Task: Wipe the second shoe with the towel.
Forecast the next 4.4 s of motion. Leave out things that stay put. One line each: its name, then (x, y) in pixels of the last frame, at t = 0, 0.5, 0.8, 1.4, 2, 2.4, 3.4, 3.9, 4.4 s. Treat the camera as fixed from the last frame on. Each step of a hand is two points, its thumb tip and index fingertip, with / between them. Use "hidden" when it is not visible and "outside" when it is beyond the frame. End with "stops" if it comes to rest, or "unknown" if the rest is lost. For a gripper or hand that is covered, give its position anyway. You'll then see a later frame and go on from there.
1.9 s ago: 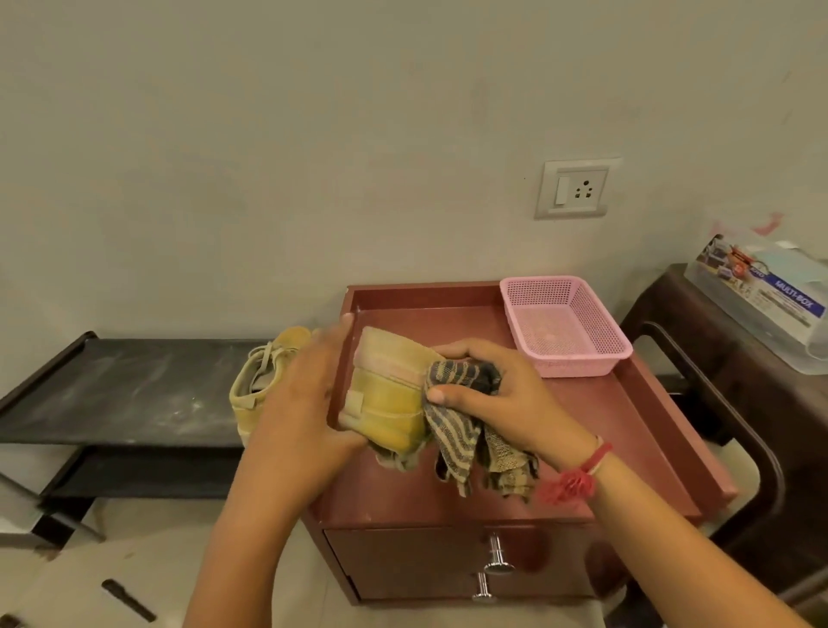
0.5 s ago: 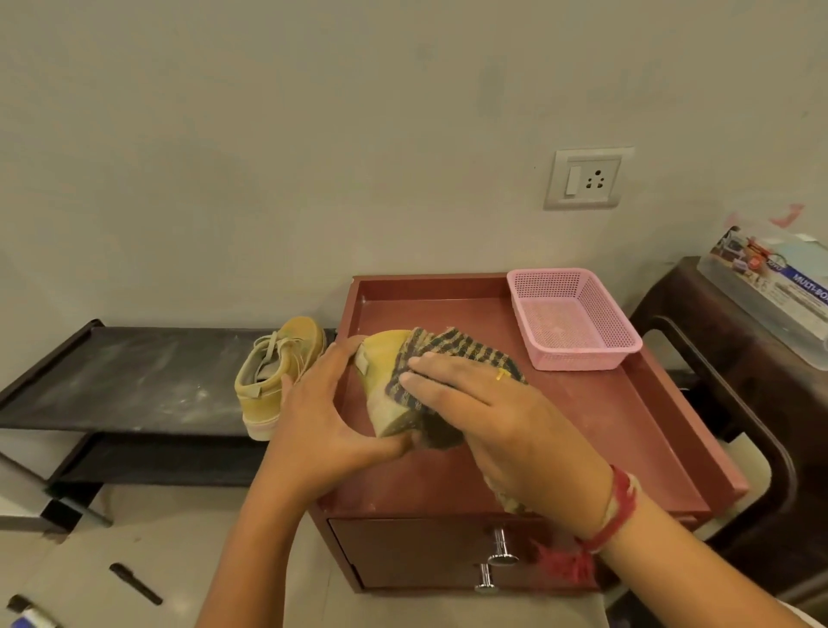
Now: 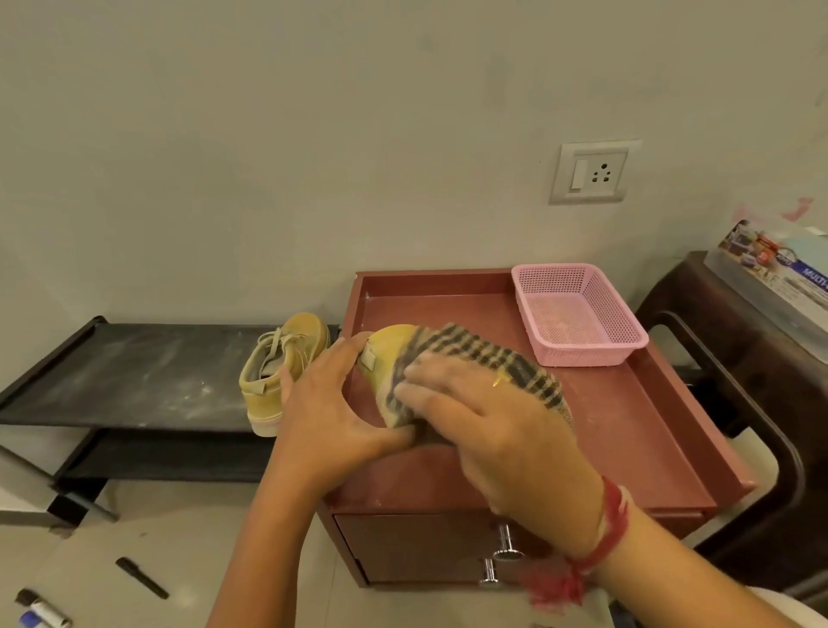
yellow sneaker: (391, 365) (387, 367) (410, 382) (373, 365) (389, 410) (384, 413) (387, 407) (391, 400) (382, 389)
striped towel: (472, 369) (451, 369) (468, 372) (443, 363) (481, 401) (470, 385) (471, 396) (478, 405) (434, 393)
left hand: (430, 425)/(392, 335) (430, 421)/(387, 335) (440, 420)/(386, 332) (425, 424)/(381, 336) (376, 457)/(329, 348) (393, 448)/(354, 369) (393, 439)/(347, 361) (397, 435)/(354, 355) (404, 441)/(363, 355)
right hand: (456, 382)/(411, 375) (464, 391)/(415, 372) (480, 362)/(430, 324) (436, 405)/(388, 384) (488, 379)/(457, 325) (460, 408)/(420, 371) (469, 417)/(427, 391) (470, 384)/(433, 364) (447, 428)/(392, 390)

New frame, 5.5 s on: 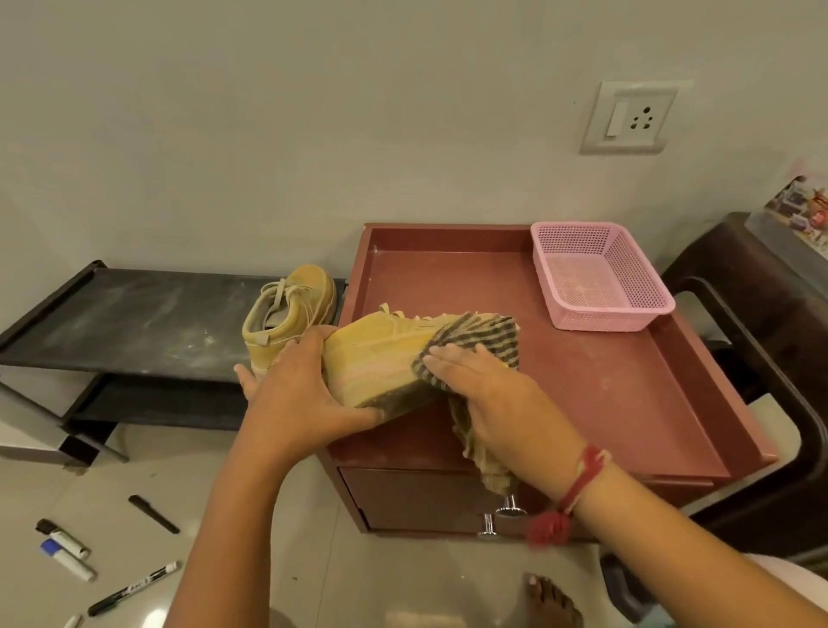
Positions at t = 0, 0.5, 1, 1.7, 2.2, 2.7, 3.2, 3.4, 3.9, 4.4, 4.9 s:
yellow sneaker: (395, 359) (396, 356) (391, 353) (386, 351) (387, 355) (377, 355) (392, 355) (393, 357) (394, 359) (377, 314) (370, 342)
striped towel: (475, 363) (512, 345) (490, 372) (489, 357) (500, 379) (465, 345) (497, 384) (498, 381) (512, 382) (380, 309) (492, 373)
left hand: (390, 407)/(346, 329) (398, 382)/(340, 307) (385, 378)/(328, 300) (364, 398)/(321, 310) (364, 393)/(322, 307) (363, 396)/(321, 308) (360, 396)/(323, 309) (359, 401)/(325, 311) (350, 410)/(314, 304) (377, 362)/(296, 251) (355, 378)/(281, 270)
right hand: (483, 398)/(431, 361) (490, 366)/(449, 332) (496, 350)/(456, 318) (495, 358)/(456, 324) (510, 346)/(472, 311) (458, 391)/(413, 348) (514, 346)/(485, 310) (511, 342)/(483, 310) (524, 337)/(503, 302) (389, 363)/(331, 329) (504, 363)/(470, 312)

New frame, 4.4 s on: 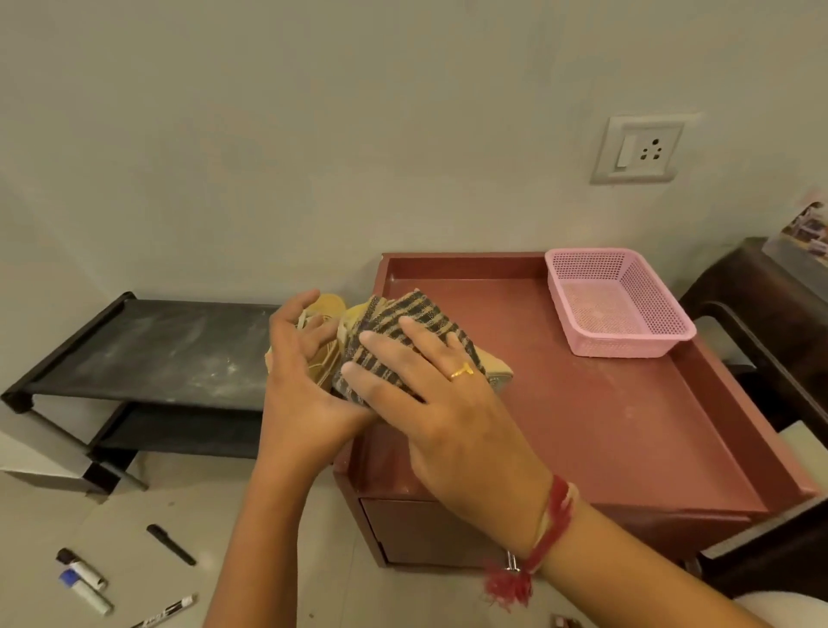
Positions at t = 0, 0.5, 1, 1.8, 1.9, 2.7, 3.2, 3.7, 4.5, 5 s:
yellow sneaker: (401, 347) (396, 374) (370, 379) (388, 378) (386, 377) (396, 385) (400, 375) (392, 401) (410, 407) (397, 405)
striped towel: (405, 343) (513, 403) (452, 362) (477, 394) (491, 371) (512, 355) (399, 365) (508, 410) (555, 358) (505, 405)
left hand: (402, 395)/(324, 288) (381, 411)/(310, 306) (373, 420)/(305, 314) (385, 418)/(320, 316) (374, 421)/(318, 314) (368, 438)/(337, 336) (378, 430)/(348, 332) (348, 462)/(332, 351) (370, 487)/(339, 373) (362, 478)/(334, 371)
right hand: (414, 396)/(358, 363) (525, 392)/(489, 342) (461, 409)/(413, 341) (499, 399)/(456, 344) (495, 396)/(454, 346) (525, 347)/(495, 304) (430, 430)/(361, 372) (521, 413)/(490, 351) (578, 364)/(555, 320) (516, 411)/(486, 349)

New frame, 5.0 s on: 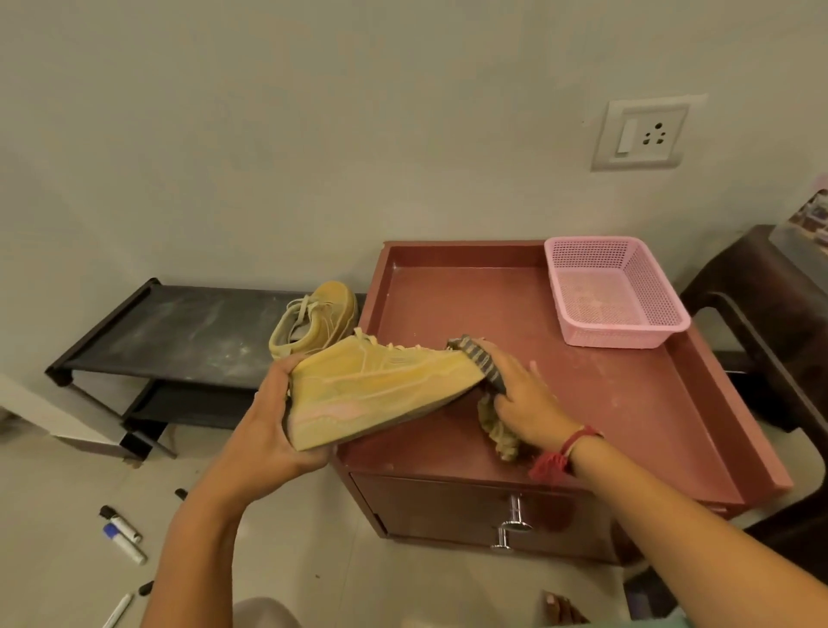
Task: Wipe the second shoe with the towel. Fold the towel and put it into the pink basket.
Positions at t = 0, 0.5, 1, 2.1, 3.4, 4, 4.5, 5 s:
yellow sneaker: (376, 388) (372, 387) (377, 383) (350, 408) (284, 368) (241, 322) (262, 317) (266, 317)
striped towel: (489, 391) (471, 372) (509, 367) (467, 395) (469, 371) (393, 363) (389, 354) (389, 355)
left hand: (340, 453)/(319, 356) (335, 455)/(310, 355) (337, 448)/(316, 350) (287, 475)/(262, 433) (232, 472)/(201, 391) (231, 380)/(196, 332) (247, 377)/(222, 333) (251, 356)/(230, 344)
right hand: (499, 397)/(473, 338) (484, 391)/(451, 330) (519, 373)/(499, 349) (466, 379)/(452, 342) (483, 366)/(464, 332) (407, 357)/(384, 335) (393, 345)/(372, 334) (393, 350)/(372, 340)

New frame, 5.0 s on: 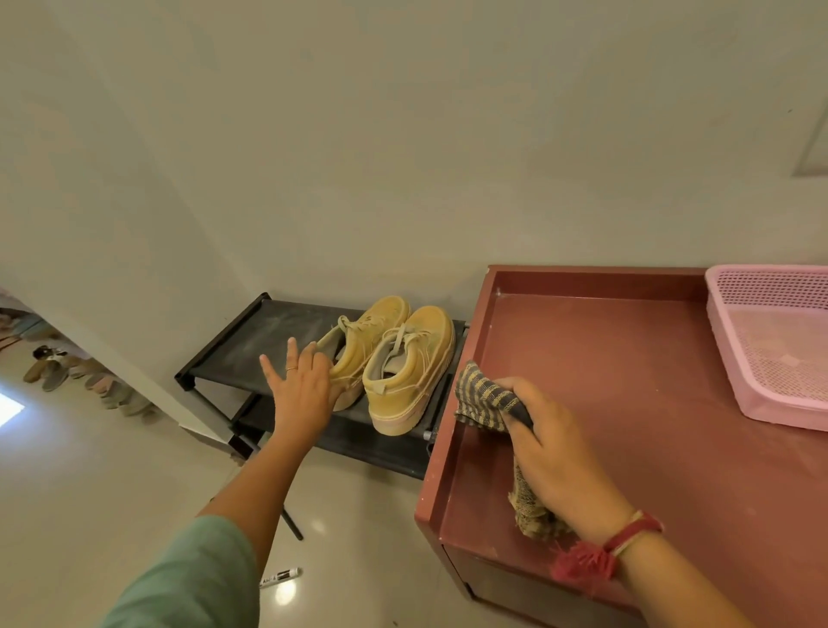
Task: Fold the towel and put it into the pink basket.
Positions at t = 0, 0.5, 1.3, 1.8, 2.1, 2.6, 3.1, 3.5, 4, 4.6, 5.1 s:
striped towel: (498, 417) (504, 419) (761, 563) (672, 485) (658, 532) (641, 549) (703, 527) (730, 507) outside outside outside
left hand: (343, 385)/(324, 370) (348, 385)/(327, 356) (568, 443)/(521, 399) (543, 404)/(571, 394) (581, 431)/(604, 409) (561, 421)/(591, 442) (566, 403)/(587, 379) (609, 433)/(568, 410) (676, 508)/(651, 441) (784, 296)/(777, 287) (762, 334)/(769, 297)
right hand: (504, 410)/(479, 396) (512, 395)/(490, 378) (720, 437)/(705, 409) (678, 423)/(679, 399) (606, 418)/(587, 400) (602, 421)/(601, 414) (664, 413)/(639, 395) (724, 394)/(701, 375) (769, 387)/(765, 382) outside outside

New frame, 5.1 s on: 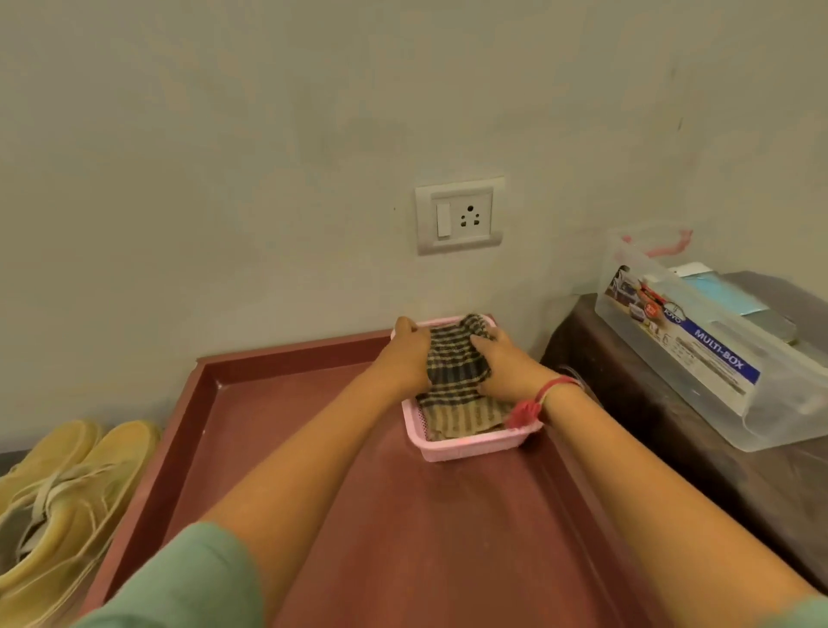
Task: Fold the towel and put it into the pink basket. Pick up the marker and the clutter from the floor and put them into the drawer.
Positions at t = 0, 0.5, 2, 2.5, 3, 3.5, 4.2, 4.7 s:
striped towel: (458, 379) (451, 383) (87, 120) (87, 120) hidden hidden hidden hidden
left hand: (428, 380)/(430, 347) (424, 395)/(411, 398) outside unknown
right hand: (477, 381)/(466, 334) (480, 395)/(478, 402) outside unknown

